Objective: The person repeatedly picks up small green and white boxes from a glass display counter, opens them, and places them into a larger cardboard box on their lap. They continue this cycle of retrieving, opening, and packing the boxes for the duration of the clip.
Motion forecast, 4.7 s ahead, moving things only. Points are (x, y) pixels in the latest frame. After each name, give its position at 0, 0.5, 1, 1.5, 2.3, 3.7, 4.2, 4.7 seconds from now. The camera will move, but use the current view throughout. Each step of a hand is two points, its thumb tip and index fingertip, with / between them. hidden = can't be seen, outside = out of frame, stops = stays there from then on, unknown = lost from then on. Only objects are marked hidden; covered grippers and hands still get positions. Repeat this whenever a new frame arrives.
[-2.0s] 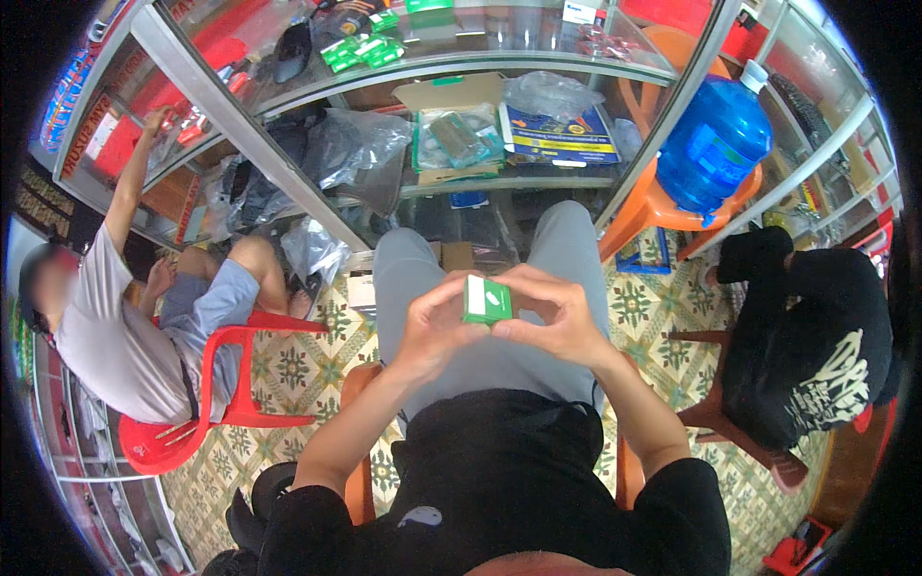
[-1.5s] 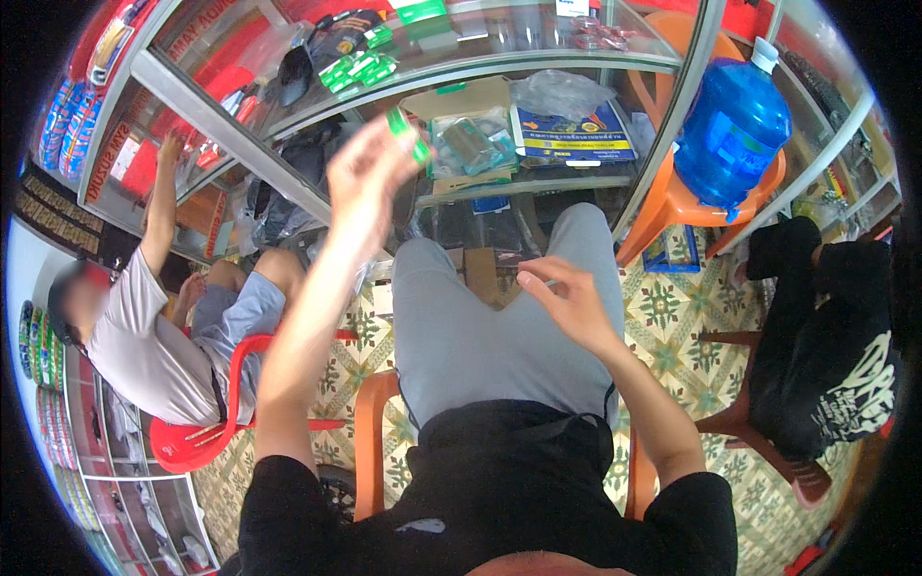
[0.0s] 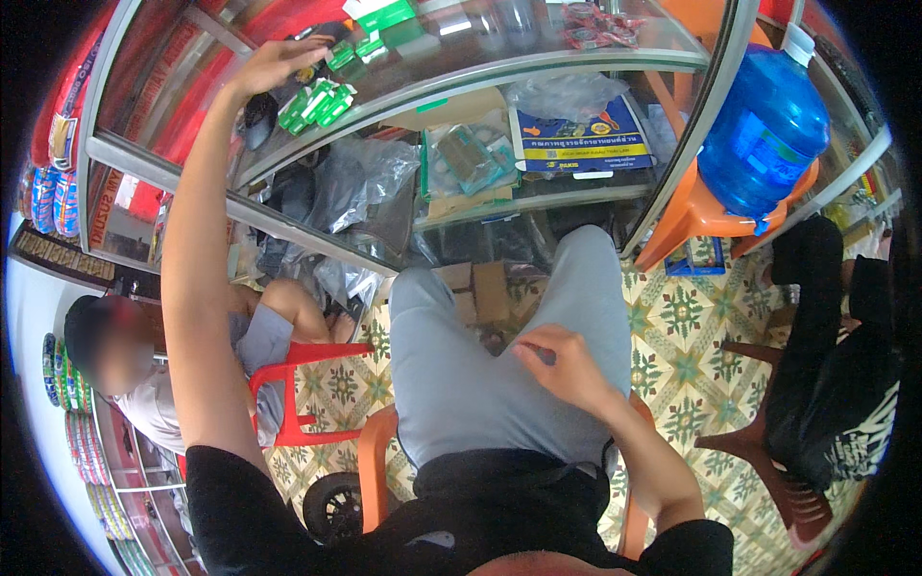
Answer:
small green and white box: hidden (297, 92) (363, 204) (483, 385) (478, 398) (481, 375) (466, 362) (467, 365)
bearing in red and clear wrapper: hidden hidden hidden hidden hidden (623, 18) (449, 243) (442, 361)
left hand: (324, 52)/(321, 45) (299, 102)/(298, 84) (325, 190)/(379, 172) (456, 364)/(494, 351) (475, 407)/(473, 378) (475, 386)/(465, 359) (461, 376)/(450, 350) (464, 375)/(450, 350)
right hand: (521, 353)/(523, 345) (518, 361)/(519, 354) (520, 350)/(522, 331) (497, 390)/(487, 369) (494, 396)/(491, 385) (607, 17)/outside (461, 243)/(444, 219) (472, 363)/(452, 354)

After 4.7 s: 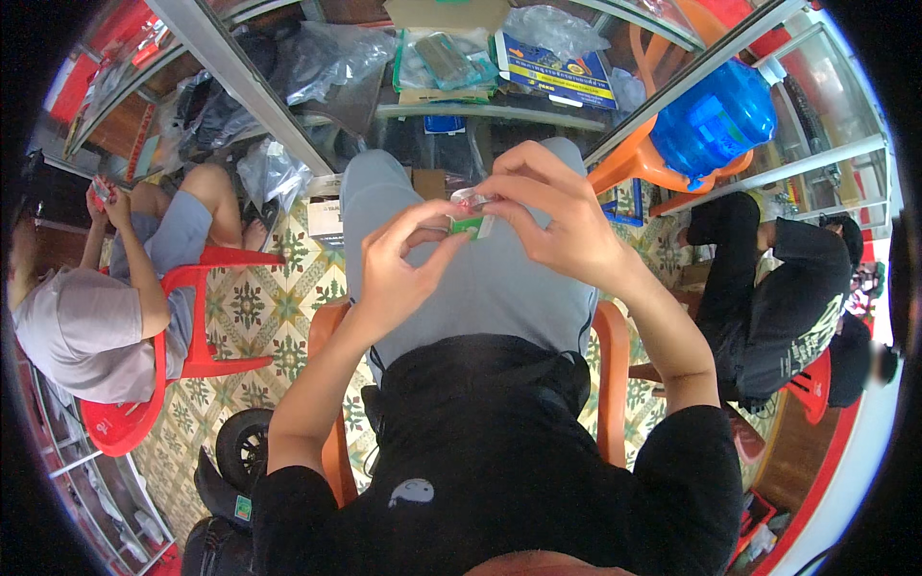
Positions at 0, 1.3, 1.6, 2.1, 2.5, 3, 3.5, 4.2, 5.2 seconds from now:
small green and white box: (470, 223) (438, 214) (430, 209) (429, 220) (428, 223) (430, 222) (424, 216) (425, 219) (427, 225)
left hand: (460, 238)/(456, 205) (417, 227)/(405, 191) (402, 213)/(392, 178) (406, 222)/(397, 181) (390, 216)/(383, 178) (393, 219)/(392, 187) (385, 208)/(383, 178) (390, 205)/(387, 182) (397, 216)/(391, 192)
right hand: (499, 207)/(485, 190) (459, 232)/(460, 214) (453, 226)/(456, 205) (454, 235)/(455, 219) (468, 228)/(464, 214) (473, 216)/(466, 208) (470, 219)/(471, 194) (460, 227)/(463, 217) (466, 219)/(455, 205)

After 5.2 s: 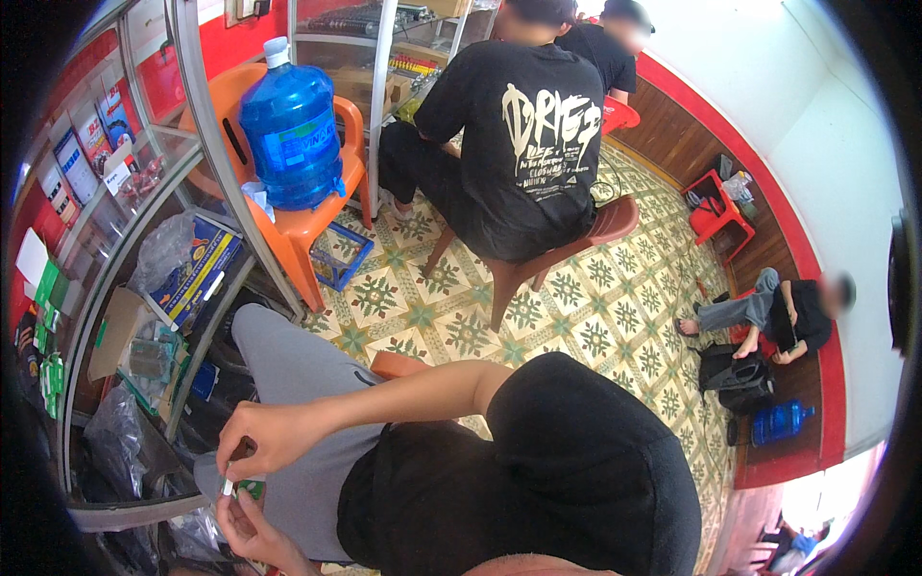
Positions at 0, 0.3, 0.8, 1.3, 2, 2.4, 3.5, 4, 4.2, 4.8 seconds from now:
left hand: (239, 498)/(222, 489) (234, 498)/(214, 487) (230, 502)/(225, 487) (258, 498)/(223, 485) (271, 502)/(233, 489) (257, 507)/(225, 493) (245, 515)/(208, 491) (255, 510)/(214, 488) stops
right hand: (237, 479)/(229, 475) (239, 480)/(237, 482) (245, 489)/(236, 490) (243, 485)/(237, 486) (247, 488)/(245, 487) (287, 513)/(241, 491) (279, 512)/(232, 491) (277, 503)/(240, 488) (276, 504)/(238, 488) (270, 501)/(232, 487)

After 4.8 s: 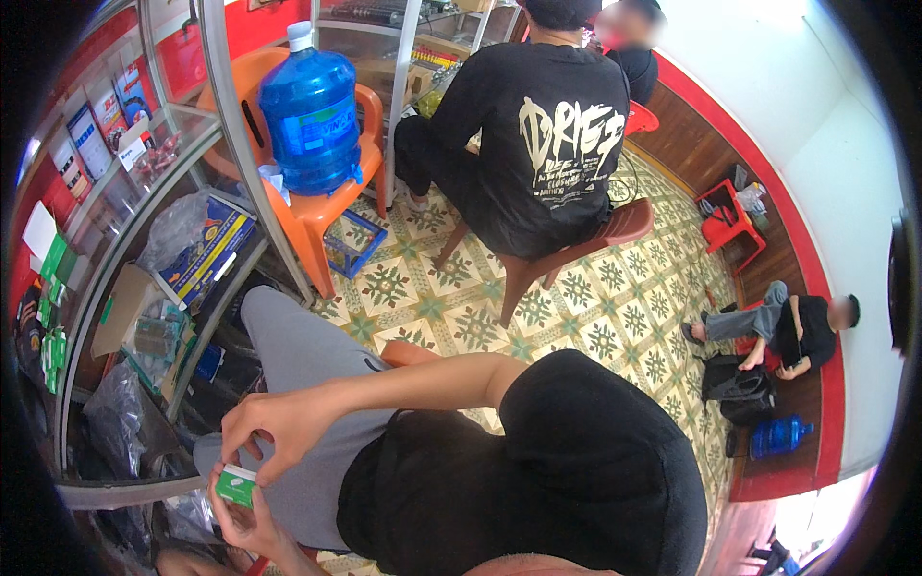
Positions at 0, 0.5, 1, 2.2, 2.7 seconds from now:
small green and white box: (238, 485) (238, 476) (248, 470) (39, 291) (49, 309)
left hand: (251, 488)/(208, 470) (258, 479)/(216, 458) (270, 475)/(242, 454) (45, 295)/(33, 264) (56, 301)/(50, 272)
right hand: (271, 485)/(233, 469) (263, 486)/(233, 463) (272, 467)/(244, 451) (293, 383)/(290, 376) (296, 379)/(295, 376)

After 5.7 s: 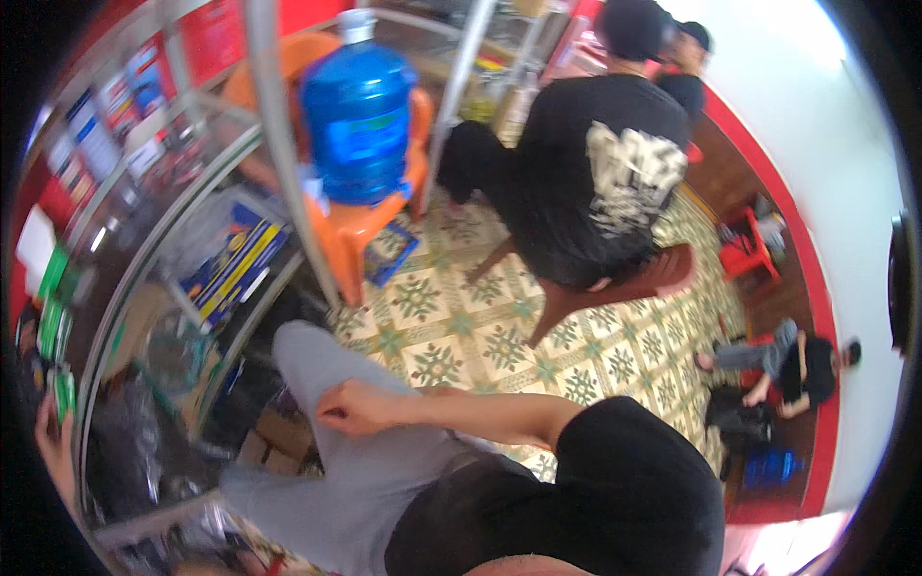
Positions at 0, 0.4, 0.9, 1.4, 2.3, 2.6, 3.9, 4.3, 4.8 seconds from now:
small green and white box: hidden (69, 374) (69, 368) (114, 404) (304, 470) (343, 473) (338, 473) (343, 471) (345, 472)
bearing in red and clear wrapper: hidden (202, 155) (202, 155) (197, 147) (262, 455) (321, 465) (329, 468) (334, 472) (340, 473)
right hand: (328, 421)/(326, 418) (338, 410)/(337, 405) (258, 269)/(252, 261) (193, 148)/(196, 130) (283, 466)/(249, 430) (328, 478)/(297, 458) (341, 472)/(314, 461) (352, 467)/(315, 460) (357, 468)/(328, 467)

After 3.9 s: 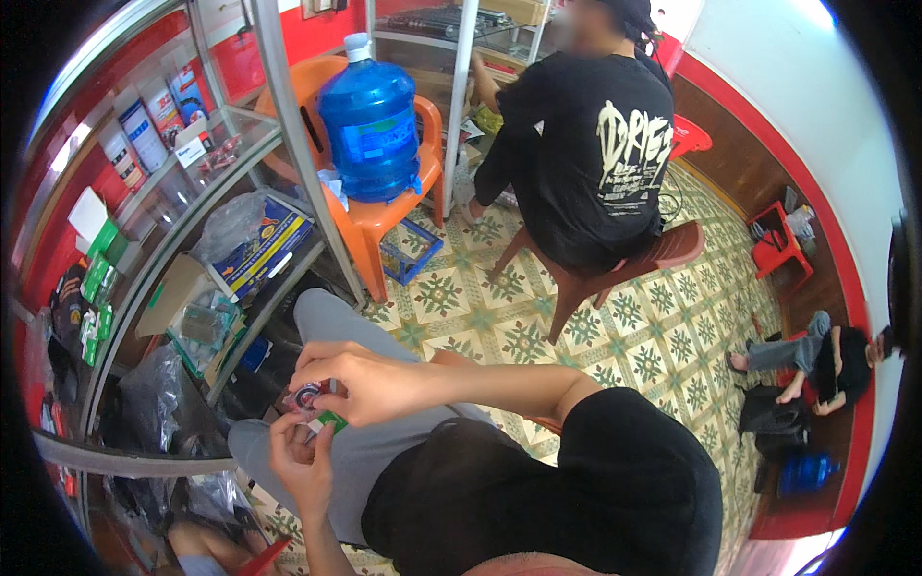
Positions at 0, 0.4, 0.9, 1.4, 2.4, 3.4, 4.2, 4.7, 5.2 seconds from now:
left hand: (328, 431)/(299, 412) (328, 431)/(302, 416) (329, 430)/(303, 415) (319, 429)/(293, 414) (311, 429)/(299, 413) (304, 430)/(294, 417) (308, 425)/(295, 410) (291, 422)/(293, 409) (300, 424)/(298, 410)
right hand: (321, 409)/(296, 392) (330, 403)/(296, 390) (336, 407)/(309, 403) (326, 422)/(312, 416) (331, 417)/(316, 413) (308, 397)/(292, 384) (318, 395)/(301, 392) (318, 400)/(302, 399) (318, 401)/(305, 403)

